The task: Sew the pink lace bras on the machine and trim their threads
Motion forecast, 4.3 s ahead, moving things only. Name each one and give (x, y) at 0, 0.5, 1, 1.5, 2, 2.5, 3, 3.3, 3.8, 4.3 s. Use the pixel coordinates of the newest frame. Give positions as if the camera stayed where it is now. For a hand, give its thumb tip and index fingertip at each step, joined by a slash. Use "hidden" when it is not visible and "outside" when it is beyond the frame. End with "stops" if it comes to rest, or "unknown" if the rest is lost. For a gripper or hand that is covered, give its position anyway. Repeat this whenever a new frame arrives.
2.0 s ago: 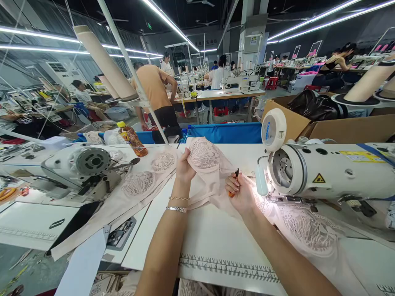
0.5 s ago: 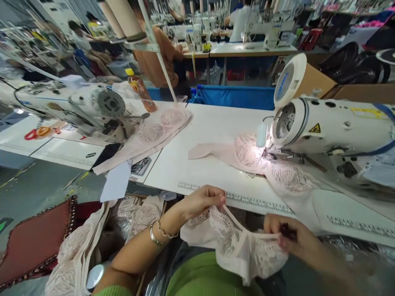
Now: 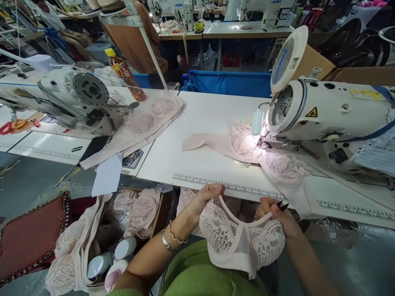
pink lace bra: (242, 238) (240, 239) (270, 242) (255, 228) (244, 217) (245, 214) (256, 223) (260, 224) (261, 221) (264, 221)
orange and black thread snips: (281, 206) (275, 217) (298, 246) (272, 238) (303, 236) (295, 225) (321, 232) (277, 227) (292, 222) (290, 219)
left hand: (225, 190)/(212, 198) (228, 191)/(216, 200) (269, 243)/(266, 224) (253, 222)/(251, 218) (227, 196)/(225, 194) (221, 190)/(221, 192) (239, 214)/(236, 203) (265, 227)/(253, 228) (261, 218)/(250, 220) (260, 217)/(250, 216)
right hand: (273, 204)/(274, 218) (274, 224)/(266, 226) (277, 234)/(278, 250) (269, 223)/(255, 225) (283, 228)/(281, 236) (278, 213)/(278, 212) (292, 221)/(296, 232) (262, 221)/(263, 224) (271, 214)/(273, 222) (272, 209)/(281, 216)

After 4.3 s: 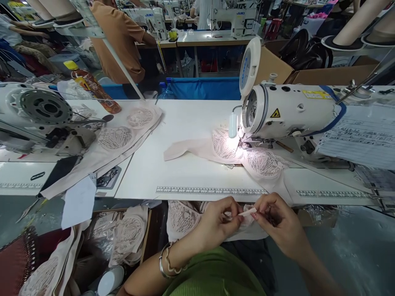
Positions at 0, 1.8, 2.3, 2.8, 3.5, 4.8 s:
pink lace bra: (248, 224) hidden (172, 216) hidden hidden hidden
pink lace bra: (244, 155) (244, 155) (244, 155) (242, 156) (244, 160) (244, 166)
orange and black thread snips: (270, 217) hidden hidden (261, 169) (255, 161) (255, 157)

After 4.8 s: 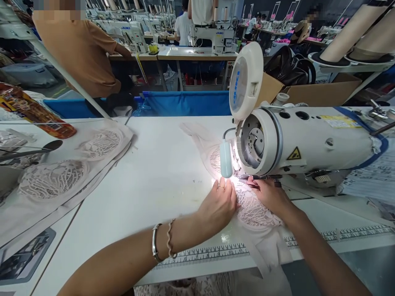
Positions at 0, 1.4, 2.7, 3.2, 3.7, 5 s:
pink lace bra: (244, 201) (231, 198) (221, 187) (219, 182) (214, 176) (208, 169)
orange and black thread snips: (254, 186) (247, 195) (252, 202) (253, 204) (252, 202) (254, 199)
right hand: (252, 185)/(246, 183) (251, 187)/(237, 181) (257, 190)/(237, 188) (253, 189)/(238, 191) (256, 189)/(239, 191) (262, 191)/(242, 190)

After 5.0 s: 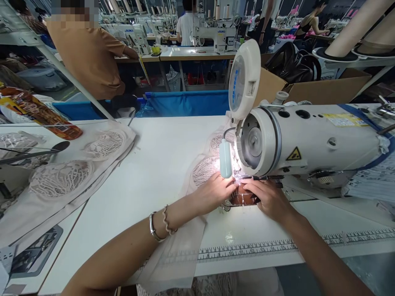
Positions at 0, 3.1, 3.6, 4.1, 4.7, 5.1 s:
pink lace bra: (209, 169) (207, 156) stops
pink lace bra: hidden (227, 239) (217, 235) (217, 231) (221, 231) (256, 225)
orange and black thread snips: (256, 200) hidden (228, 233) (222, 243) (241, 241) (245, 216)
left hand: (227, 187)/(235, 189) (227, 242)/(225, 256) unknown

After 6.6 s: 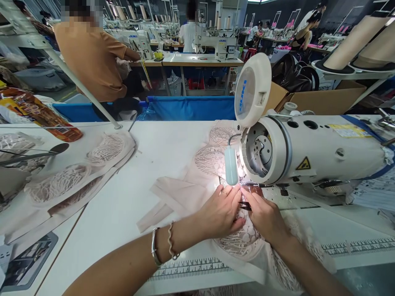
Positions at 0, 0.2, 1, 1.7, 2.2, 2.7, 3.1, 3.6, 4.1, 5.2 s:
pink lace bra: (254, 243) (254, 243) (259, 241) (253, 231) (250, 225) (251, 219) (251, 217) (251, 214) (251, 214) (245, 204)
orange and black thread snips: (246, 206) (245, 206) (251, 205) (248, 200) (265, 223) (257, 209) (256, 207) (257, 206) (269, 203) (259, 200)
left hand: (245, 219)/(242, 194) (245, 219)/(241, 192) (241, 218)/(244, 207) (238, 210)/(230, 203) (240, 213)/(241, 210) (244, 214)/(234, 207) (243, 216)/(235, 200) (245, 220)/(237, 197) (247, 219)/(234, 201) (242, 207)/(237, 191)
right hand: (257, 201)/(241, 190) (257, 202)/(241, 188) (258, 201)/(244, 191) (258, 196)/(244, 192) (258, 212)/(260, 218) (265, 207)/(241, 187) (265, 205)/(241, 190) (264, 202)/(240, 192) (261, 206)/(256, 197) (263, 198)/(241, 190)

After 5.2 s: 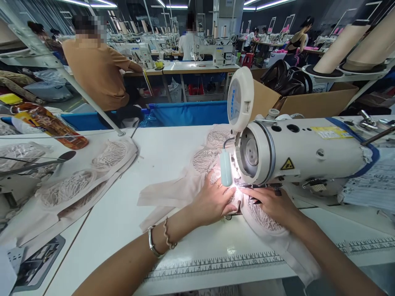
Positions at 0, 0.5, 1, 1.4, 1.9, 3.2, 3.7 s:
pink lace bra: (206, 159) (203, 158) (167, 159) (164, 158) (81, 276) hidden hidden
pink lace bra: (242, 206) (249, 202) (247, 215) stops
orange and black thread snips: (257, 201) (252, 230) (192, 201) (197, 175) (226, 211) outside outside
left hand: (239, 209)/(235, 193) (200, 138)/(197, 142) (133, 130)/(153, 127) (135, 133)/(154, 128) (63, 217)/(120, 196) outside outside
right hand: (261, 199)/(239, 192) (255, 222)/(240, 219) (193, 180)/(192, 197) (200, 154)/(201, 166) (210, 208)/(201, 224) outside outside

